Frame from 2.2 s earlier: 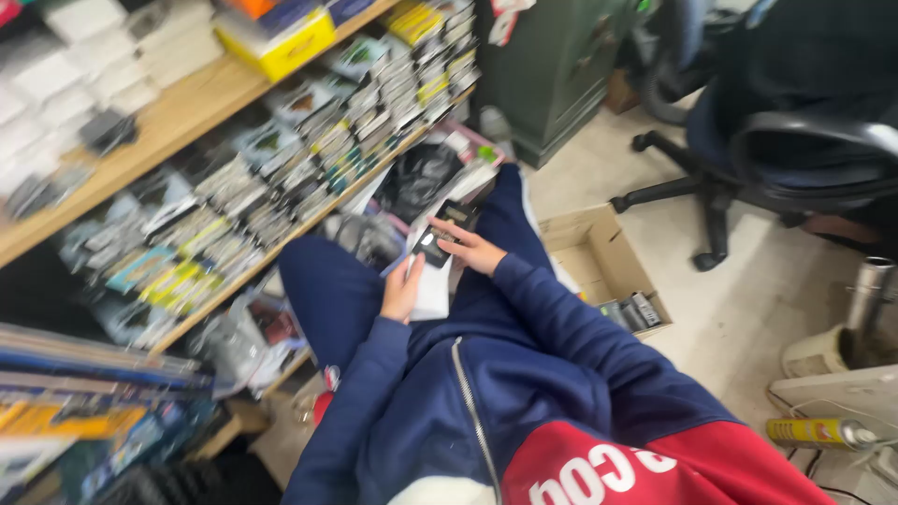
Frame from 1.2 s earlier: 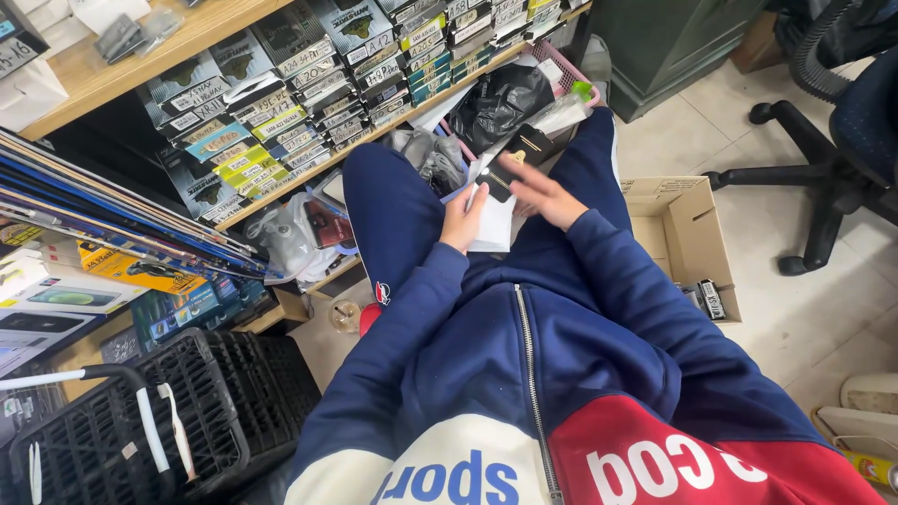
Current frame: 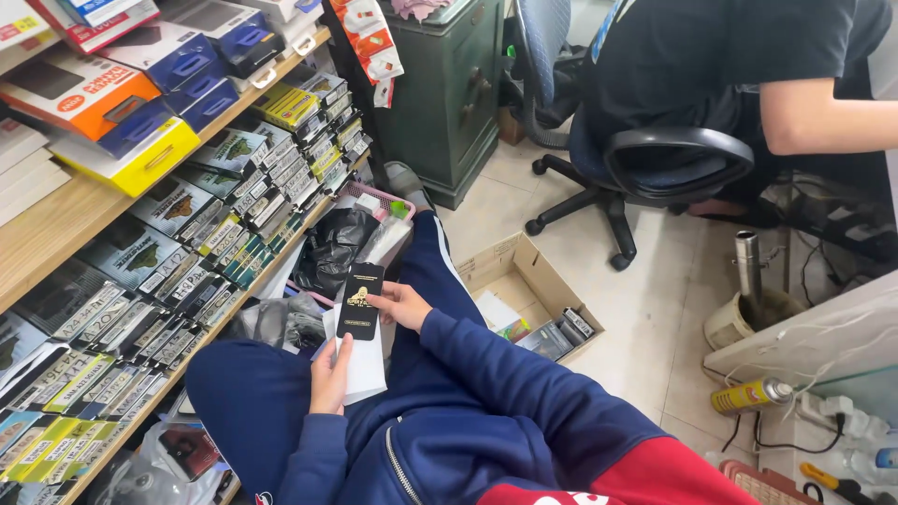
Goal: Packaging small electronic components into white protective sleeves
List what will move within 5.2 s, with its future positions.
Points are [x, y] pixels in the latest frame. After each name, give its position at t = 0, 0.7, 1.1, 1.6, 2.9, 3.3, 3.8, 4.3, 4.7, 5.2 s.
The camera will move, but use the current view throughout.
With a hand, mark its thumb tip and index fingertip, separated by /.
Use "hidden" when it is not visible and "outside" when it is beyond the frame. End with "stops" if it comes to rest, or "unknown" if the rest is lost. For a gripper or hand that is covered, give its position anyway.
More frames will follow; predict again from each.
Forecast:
black screen protector with gold logo: [361, 300] [362, 310] [357, 311] [356, 310] [360, 292] [374, 268] [360, 283] stops
left hand: [356, 333]/[358, 331] [342, 333]/[356, 329] [338, 334]/[348, 329] [336, 334]/[351, 329] [344, 331]/[346, 327] stops
right hand: [365, 297]/[363, 295] [363, 303]/[357, 300] [360, 311]/[353, 302] [359, 309]/[353, 300] [363, 293]/[359, 280] [377, 273]/[380, 257] [364, 288]/[365, 272] stops

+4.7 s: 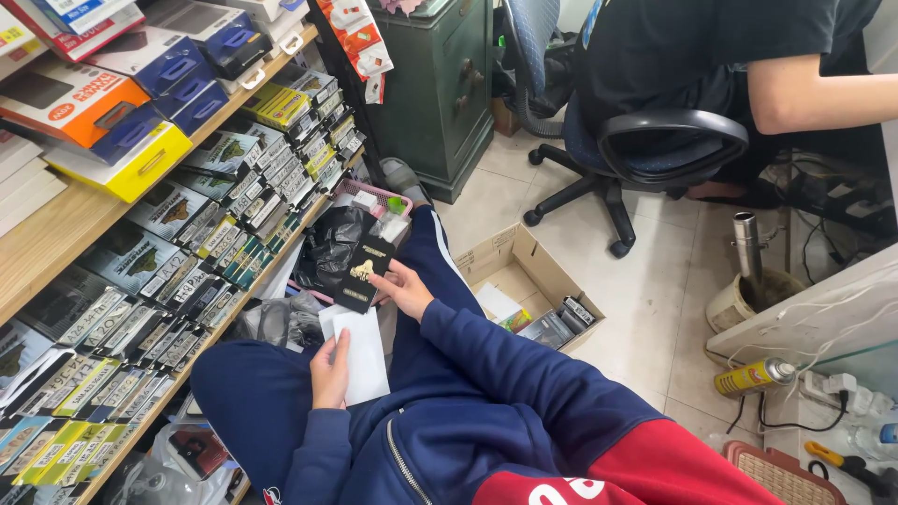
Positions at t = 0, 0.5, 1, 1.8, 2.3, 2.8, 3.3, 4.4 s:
black screen protector with gold logo: [365, 272] [362, 278] [363, 276] [359, 301] [355, 305] hidden hidden hidden
white protective sleeve: [361, 356] [361, 357] [361, 357] [362, 358] [361, 357] [361, 340] [437, 246] hidden
right hand: [367, 276]/[367, 269] [366, 283]/[365, 270] [365, 280]/[364, 268] [363, 291]/[358, 289] [359, 314]/[348, 289] [359, 308]/[353, 297] [458, 225]/[462, 221] [582, 321]/[583, 319]

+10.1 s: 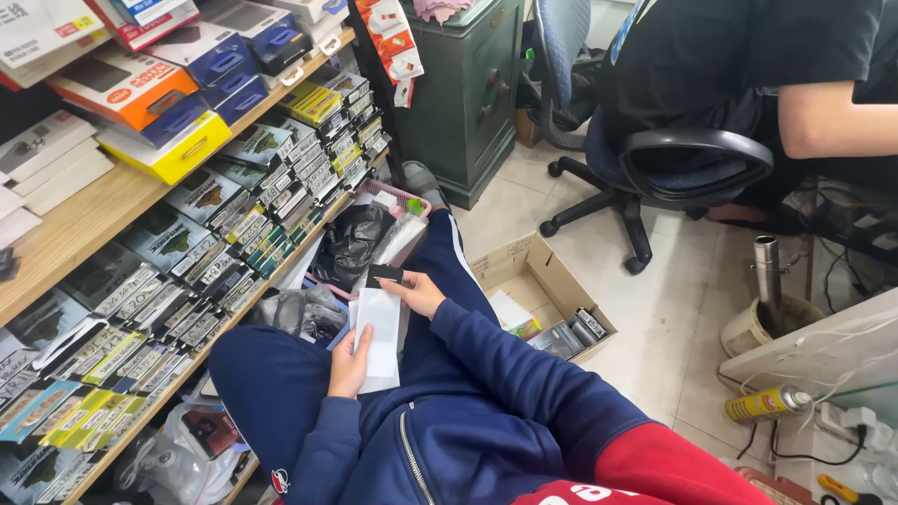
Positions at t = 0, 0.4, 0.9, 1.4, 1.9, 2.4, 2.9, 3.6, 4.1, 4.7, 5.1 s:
black screen protector with gold logo: [384, 279] [388, 274] [396, 271] [378, 294] stops
right hand: [379, 278]/[384, 285] [387, 268]/[395, 283] [403, 256]/[406, 270] [378, 278]/[384, 270] [364, 323]/[348, 319] [366, 312]/[353, 300] [373, 292]/[372, 267] [364, 321]/[349, 310] [368, 302]/[359, 283] [366, 303]/[359, 275] [365, 308]/[352, 294]

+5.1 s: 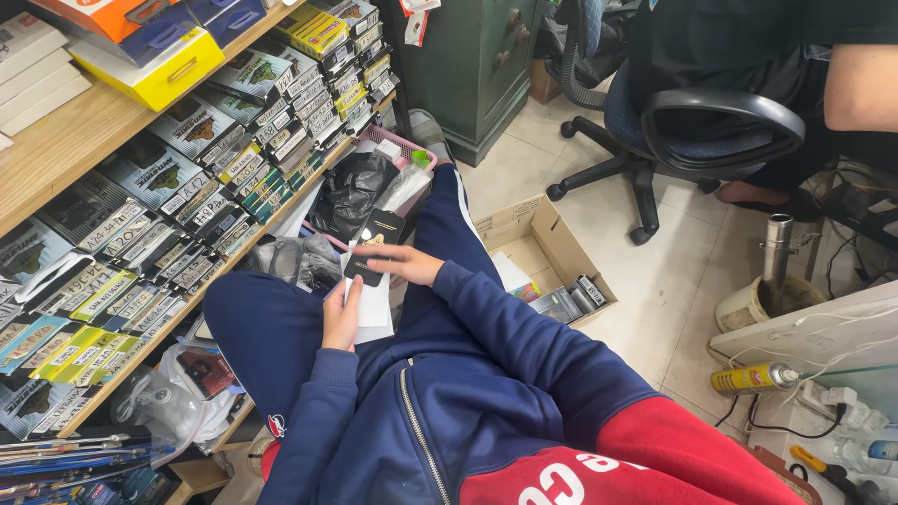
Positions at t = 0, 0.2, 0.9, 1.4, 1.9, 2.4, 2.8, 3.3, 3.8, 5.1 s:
black screen protector with gold logo: [375, 247] [375, 248] [372, 247] [375, 249] [373, 247] [370, 246] [357, 244] [346, 242] [362, 242] [372, 241]
right hand: [366, 263]/[353, 247] [370, 246]/[370, 211] [370, 252]/[367, 222] [376, 241]/[380, 207] [372, 245]/[368, 221] [367, 255]/[358, 238] [365, 273]/[350, 263] [363, 269]/[348, 258] [372, 243]/[370, 214] [361, 277]/[348, 259]

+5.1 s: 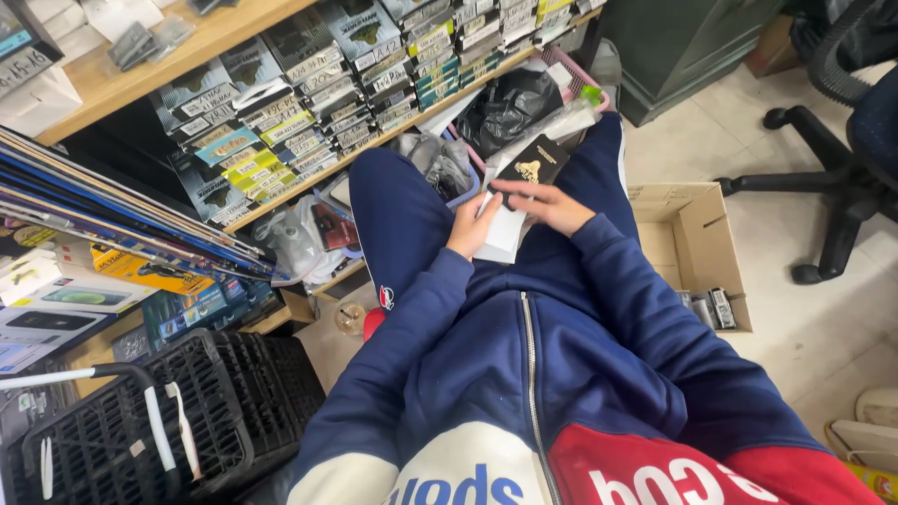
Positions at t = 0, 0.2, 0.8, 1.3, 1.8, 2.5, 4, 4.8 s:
black screen protector with gold logo: [529, 171] [523, 175] [517, 171] [512, 166] [505, 161] [522, 170] [544, 157] [562, 144]
right hand: [504, 204]/[496, 180] [534, 170]/[549, 137] [515, 186]/[513, 158] [509, 192]/[507, 165] [505, 205]/[493, 190] [505, 196]/[498, 175] [554, 157]/[551, 161] [572, 147]/[568, 144]

